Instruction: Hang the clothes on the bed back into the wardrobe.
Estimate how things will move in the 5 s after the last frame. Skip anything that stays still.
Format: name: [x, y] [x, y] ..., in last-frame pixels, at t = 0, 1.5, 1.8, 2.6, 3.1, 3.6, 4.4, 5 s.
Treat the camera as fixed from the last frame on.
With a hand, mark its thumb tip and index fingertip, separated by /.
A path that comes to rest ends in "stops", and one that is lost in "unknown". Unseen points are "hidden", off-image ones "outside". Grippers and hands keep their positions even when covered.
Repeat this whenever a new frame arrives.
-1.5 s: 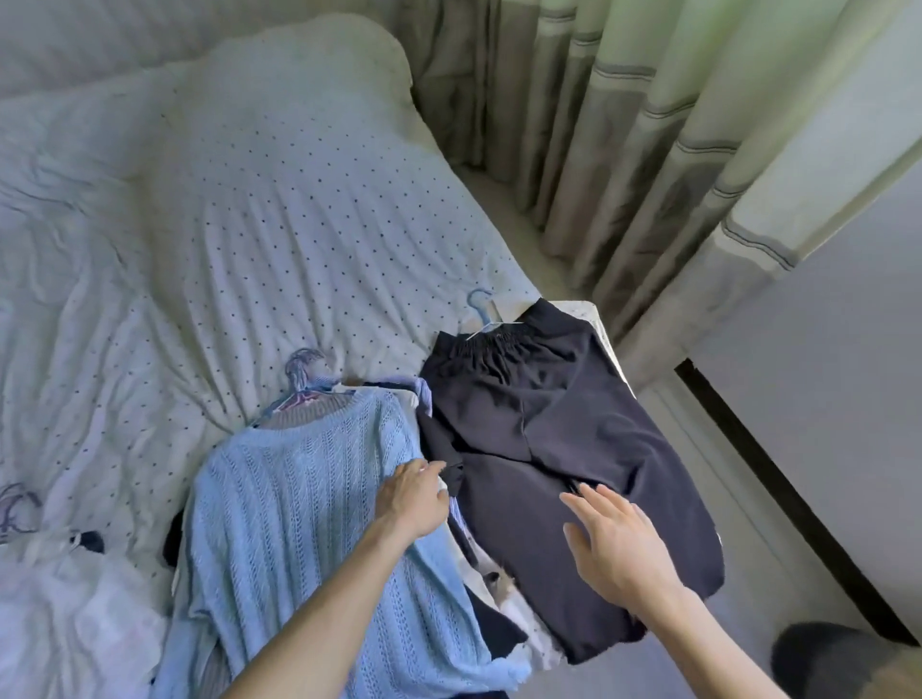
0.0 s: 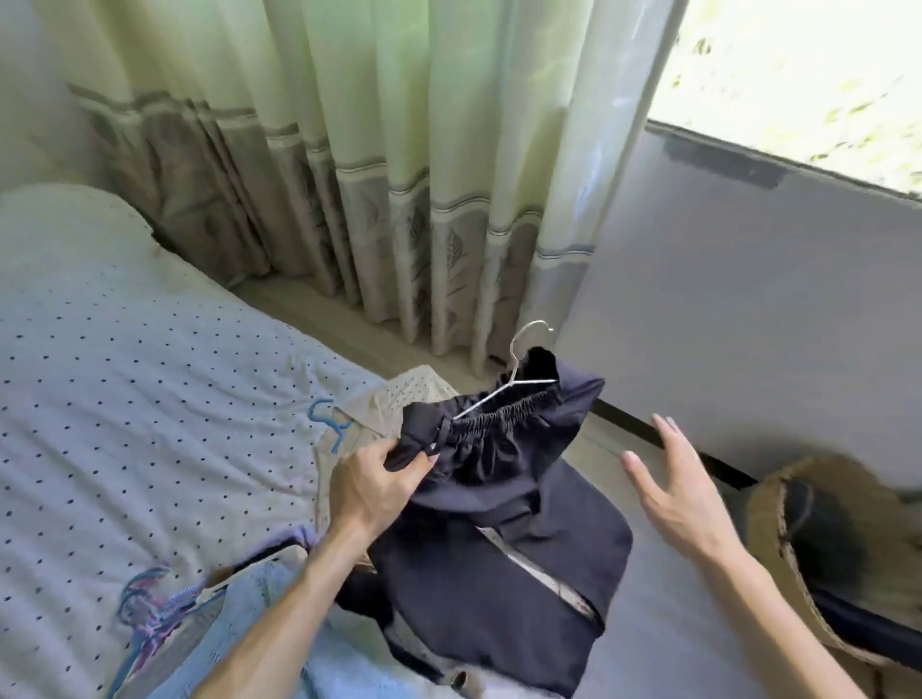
black trousers on a white hanger: [497, 512] hidden hidden hidden hidden hidden outside outside

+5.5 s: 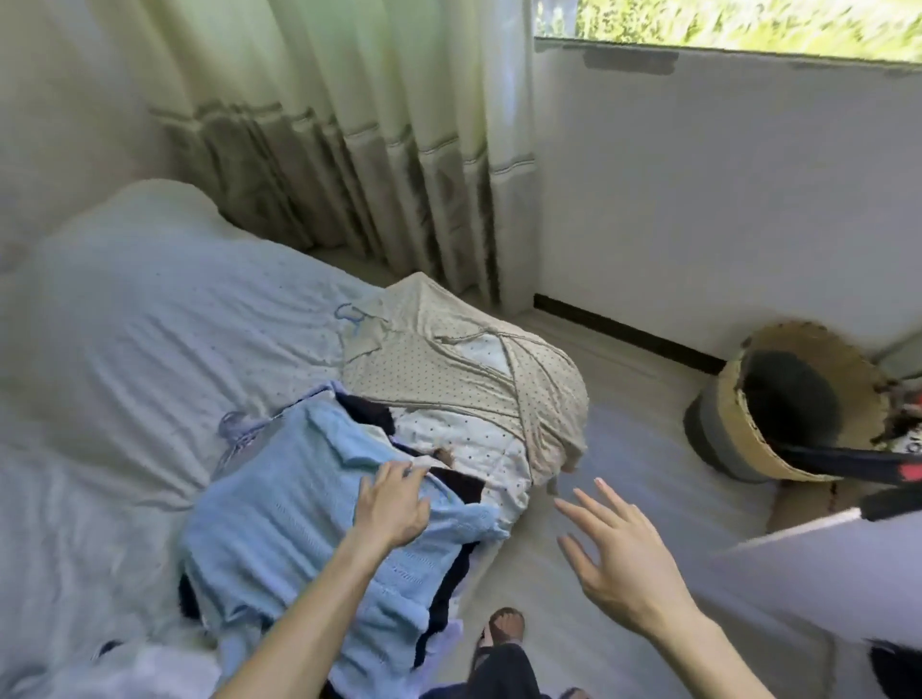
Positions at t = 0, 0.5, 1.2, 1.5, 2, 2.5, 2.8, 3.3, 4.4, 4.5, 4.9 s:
beige polka-dot shirt on a blue hanger: [461, 368] [461, 368] [461, 368] [445, 376] [429, 365] [504, 330] [662, 368] outside outside outside hidden
left hand: [425, 494]/[426, 461] [357, 523]/[345, 495] [349, 389]/[344, 382] [353, 375]/[339, 371] [341, 317]/[346, 328] [415, 242]/[422, 251] [597, 248]/[605, 254] outside unknown
right hand: [558, 529]/[552, 490] [459, 476]/[445, 443] [410, 371]/[407, 357] [435, 394]/[432, 383] [419, 374]/[427, 372] [540, 227]/[549, 196] [826, 371]/outside unknown

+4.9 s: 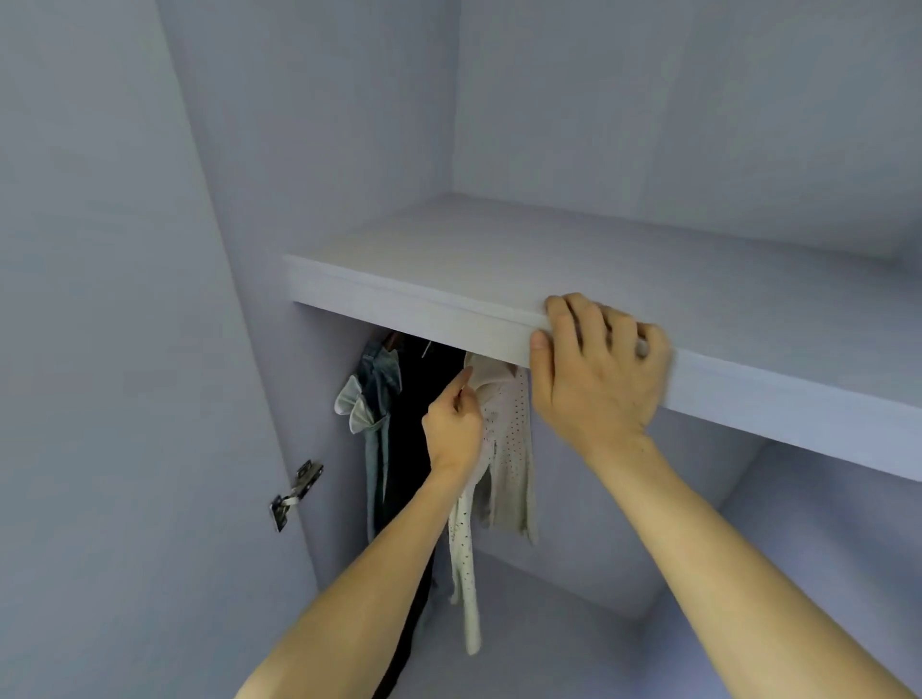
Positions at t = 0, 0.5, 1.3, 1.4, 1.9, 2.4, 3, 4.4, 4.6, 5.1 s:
beige polka-dot shirt on a blue hanger: [497, 447] [463, 484] [441, 467] [423, 457] stops
left hand: [464, 391]/[468, 367] [436, 407]/[435, 383] [401, 453]/[405, 419] [388, 471]/[388, 436] outside unknown
right hand: [555, 327]/[567, 299] [554, 328]/[567, 300] [555, 333]/[564, 302] [552, 346]/[560, 299] outside unknown

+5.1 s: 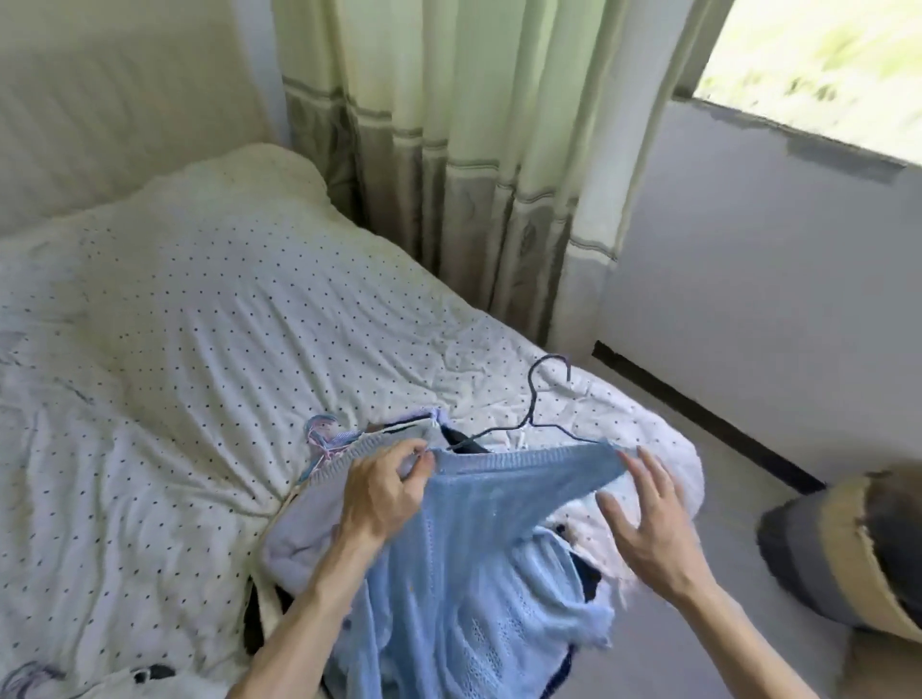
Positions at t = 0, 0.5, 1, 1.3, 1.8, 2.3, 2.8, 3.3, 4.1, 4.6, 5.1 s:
light blue knit sweater on a hanger: [468, 562] [883, 692] outside outside outside outside outside outside outside stops
left hand: [429, 455]/[432, 454] outside outside unknown
right hand: [599, 492]/[616, 451] outside unknown

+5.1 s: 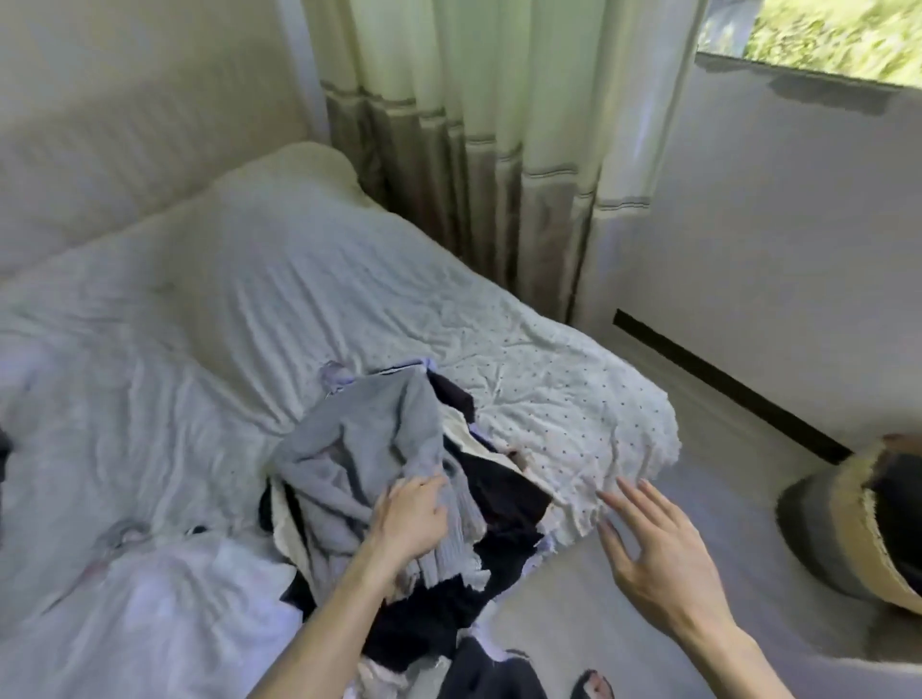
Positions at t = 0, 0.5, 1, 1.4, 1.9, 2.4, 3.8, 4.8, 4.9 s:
grey knit sweater on a pink hanger: [367, 468] [367, 468] [367, 468] [375, 480] [355, 468] [393, 428] outside hidden hidden
left hand: [441, 501]/[448, 474] [332, 576]/[333, 549] [295, 480]/[296, 469] [300, 428]/[293, 430] [298, 399]/[298, 398] [342, 338]/[349, 333] unknown
right hand: [597, 523]/[598, 489] [459, 521]/[451, 497] [381, 461]/[384, 443] [380, 458]/[388, 441] [371, 431]/[386, 420] [456, 342]/[467, 358] unknown

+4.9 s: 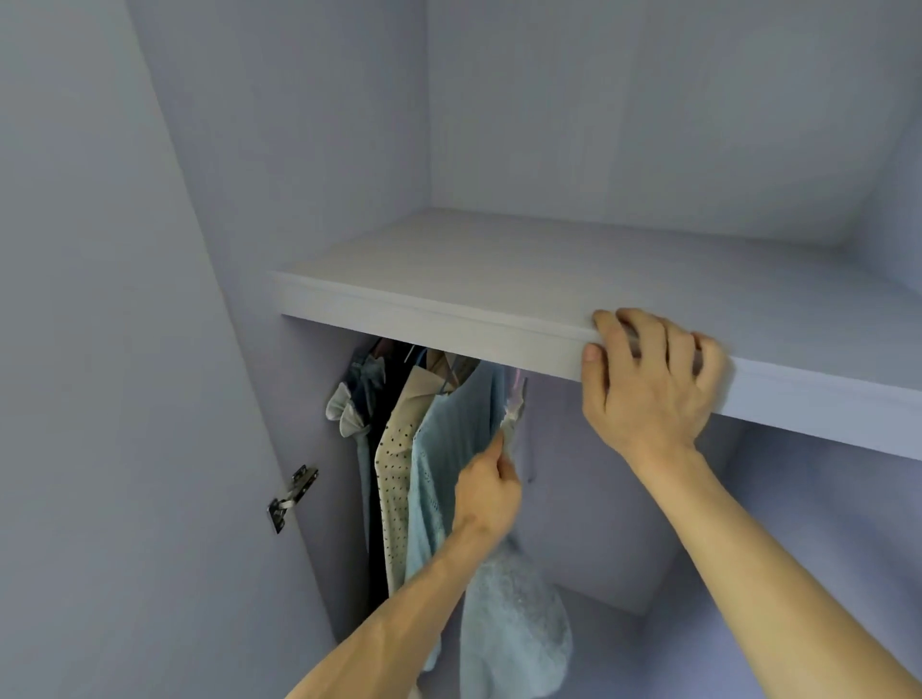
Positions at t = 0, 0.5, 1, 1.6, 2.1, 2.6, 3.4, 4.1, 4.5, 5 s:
grey knit sweater on a pink hanger: [511, 598] [521, 496] [482, 506] [466, 508] [466, 508] hidden hidden hidden hidden hidden
left hand: [505, 451]/[501, 421] [523, 397]/[526, 382] [459, 403]/[454, 384] [416, 473]/[421, 436] outside unknown
right hand: [609, 339]/[613, 312] [607, 337]/[612, 311] [604, 341]/[609, 316] [613, 351]/[617, 318] outside unknown

